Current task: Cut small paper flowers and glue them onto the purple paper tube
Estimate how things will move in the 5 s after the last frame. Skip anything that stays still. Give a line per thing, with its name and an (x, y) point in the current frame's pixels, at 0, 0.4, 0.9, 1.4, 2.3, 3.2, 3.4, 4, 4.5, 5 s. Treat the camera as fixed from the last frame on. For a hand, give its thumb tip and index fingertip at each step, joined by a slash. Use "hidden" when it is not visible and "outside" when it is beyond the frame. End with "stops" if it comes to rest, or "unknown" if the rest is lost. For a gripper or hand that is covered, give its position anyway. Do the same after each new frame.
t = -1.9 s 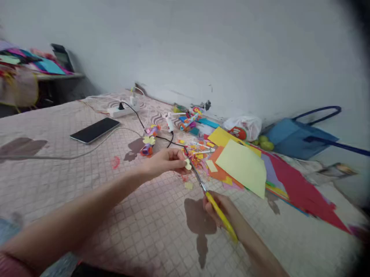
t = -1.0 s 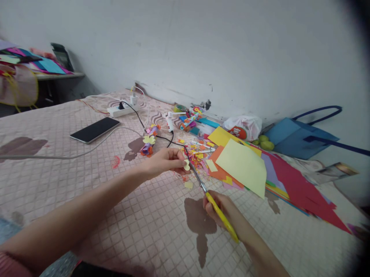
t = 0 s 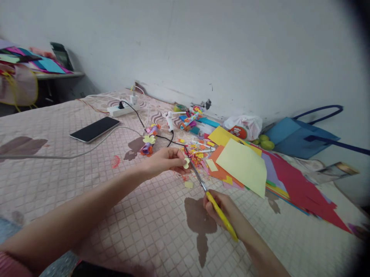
yellow and red handled scissors: (208, 194) (208, 194) (208, 194) (208, 195) (208, 195) (210, 196) (211, 190) (218, 184) (217, 183) (218, 180)
small pale yellow paper flower: (186, 163) (186, 164) (185, 164) (184, 165) (183, 166) (182, 169) (187, 170) (199, 193) (201, 194) (201, 190)
left hand: (190, 163)/(184, 164) (188, 164)/(184, 164) (188, 163)/(184, 164) (188, 164)/(184, 164) (187, 167)/(183, 167) (188, 169)/(183, 168) (190, 169)/(186, 169) (199, 193)/(195, 183) (203, 200)/(197, 190) (201, 191)/(200, 187)
right hand: (204, 202)/(211, 212) (204, 204)/(211, 212) (203, 202)/(209, 213) (202, 204)/(210, 212) (203, 204)/(209, 212) (204, 205)/(210, 214) (206, 196)/(207, 206) (201, 190)/(202, 185) (201, 188)/(204, 185) (201, 186)/(204, 183)

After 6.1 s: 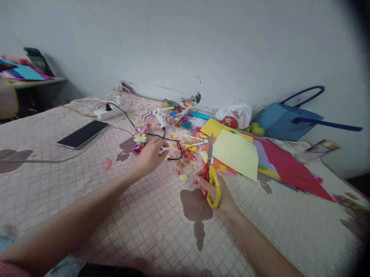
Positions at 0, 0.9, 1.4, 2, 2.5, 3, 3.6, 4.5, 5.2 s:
yellow and red handled scissors: (210, 170) (209, 172) (209, 172) (209, 171) (208, 172) (201, 179) (198, 183) stops
small pale yellow paper piece: (183, 178) (190, 176) (191, 179) (187, 167) (190, 178) (180, 155) stops
left hand: (167, 152)/(169, 150) (192, 180)/(186, 180) (191, 178)/(186, 182) (186, 167)/(183, 171) (192, 178)/(187, 181) (181, 156)/(177, 160) stops
right hand: (197, 177)/(198, 175) (193, 180)/(194, 174) (195, 178)/(196, 174) (193, 179)/(195, 175) (193, 179)/(194, 177) (195, 185)/(194, 188) (190, 189)/(194, 194) stops

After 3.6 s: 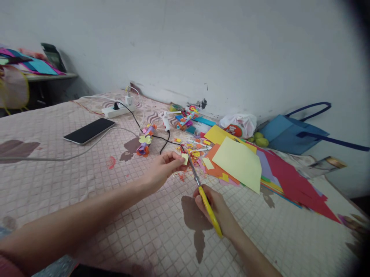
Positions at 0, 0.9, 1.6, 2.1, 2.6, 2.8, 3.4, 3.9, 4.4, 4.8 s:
small pale yellow paper piece: (185, 158) (184, 158) (184, 158) (184, 159) (184, 159) (184, 159) (184, 158) (184, 158) (187, 164) (189, 169)
left hand: (185, 161)/(181, 163) (184, 160)/(183, 163) (185, 160)/(182, 164) (185, 160)/(182, 163) (185, 160)/(182, 164) (185, 160)/(182, 163) (184, 159)/(181, 162) (183, 157)/(180, 160) (187, 163)/(183, 166) (190, 168)/(186, 171)
right hand: (193, 196)/(196, 201) (193, 197)/(198, 203) (192, 198)/(197, 203) (193, 197)/(197, 203) (193, 197)/(199, 203) (193, 197)/(199, 203) (193, 197)/(200, 203) (193, 197)/(201, 205) (204, 189)/(198, 198) (202, 190)/(198, 199)

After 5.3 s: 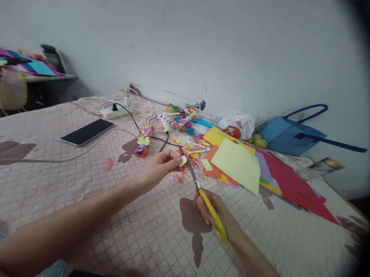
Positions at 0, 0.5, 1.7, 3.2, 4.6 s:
yellow and red handled scissors: (202, 192) (202, 193) (215, 183) (201, 192) (199, 193)
small pale yellow paper piece: (183, 161) (183, 161) (195, 195) (182, 162) (182, 161)
left hand: (184, 160)/(179, 162) (184, 160)/(179, 162) (196, 195)/(199, 193) (183, 160)/(179, 163) (183, 161)/(179, 164)
right hand: (194, 198)/(197, 208) (194, 198)/(199, 208) (200, 190)/(202, 188) (193, 197)/(198, 206) (191, 198)/(197, 206)

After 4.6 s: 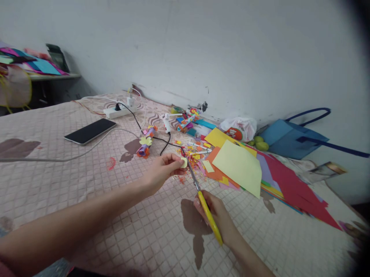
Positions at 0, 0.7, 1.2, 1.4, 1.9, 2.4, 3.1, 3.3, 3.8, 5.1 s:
right hand: (193, 199)/(198, 208) (193, 201)/(198, 208) (193, 200)/(198, 209) (193, 200)/(199, 209) (194, 200)/(199, 210) (194, 199)/(201, 209) (198, 199)/(197, 209) (197, 199)/(198, 210) (199, 198)/(202, 211) (200, 196)/(199, 207)

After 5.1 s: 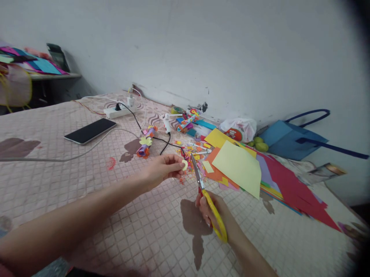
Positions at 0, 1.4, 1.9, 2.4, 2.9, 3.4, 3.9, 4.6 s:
small pale yellow paper piece: (185, 165) (184, 163) (184, 164) (184, 164) (184, 163) (184, 162) (183, 162) (188, 176)
left hand: (188, 165)/(183, 165) (187, 164)/(181, 166) (187, 164)/(181, 166) (187, 164)/(181, 166) (187, 164)/(181, 166) (185, 163)/(180, 165) (185, 163)/(180, 165) (189, 176)/(187, 178)
right hand: (200, 196)/(198, 208) (193, 202)/(199, 210) (194, 201)/(200, 210) (194, 199)/(199, 208) (194, 200)/(199, 208) (195, 200)/(200, 210) (194, 199)/(201, 211) (198, 194)/(200, 205)

